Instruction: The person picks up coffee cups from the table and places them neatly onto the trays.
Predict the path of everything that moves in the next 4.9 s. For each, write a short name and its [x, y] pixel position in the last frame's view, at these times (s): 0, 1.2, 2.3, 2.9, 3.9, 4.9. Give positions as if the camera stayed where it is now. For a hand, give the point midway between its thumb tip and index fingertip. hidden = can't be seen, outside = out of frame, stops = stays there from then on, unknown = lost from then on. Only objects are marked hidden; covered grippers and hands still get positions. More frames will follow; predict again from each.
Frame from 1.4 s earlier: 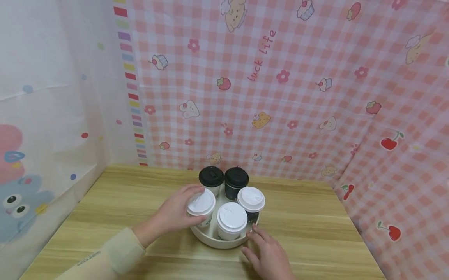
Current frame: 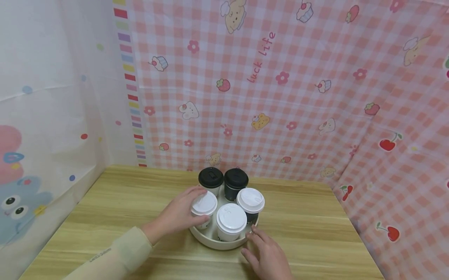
left hand: [208, 201] [208, 200] [207, 200] [205, 199] [198, 200] [185, 207]

